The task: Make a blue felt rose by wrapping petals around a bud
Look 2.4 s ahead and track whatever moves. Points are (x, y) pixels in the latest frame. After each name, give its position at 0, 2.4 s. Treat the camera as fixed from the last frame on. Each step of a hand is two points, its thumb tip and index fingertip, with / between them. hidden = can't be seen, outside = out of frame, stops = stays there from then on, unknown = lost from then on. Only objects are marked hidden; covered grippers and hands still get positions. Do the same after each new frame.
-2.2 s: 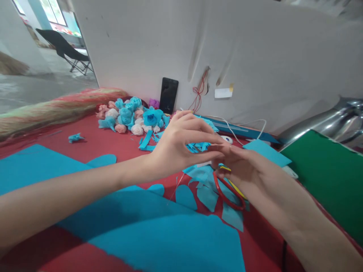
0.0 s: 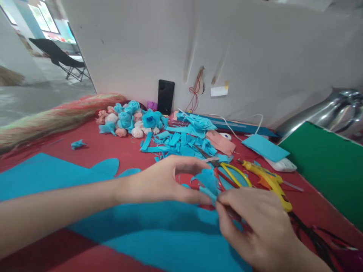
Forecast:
blue felt petal: (209, 193) (187, 173)
left hand: (210, 202)/(215, 174) (195, 181)/(192, 177)
right hand: (220, 201)/(222, 215) (269, 181)/(281, 189)

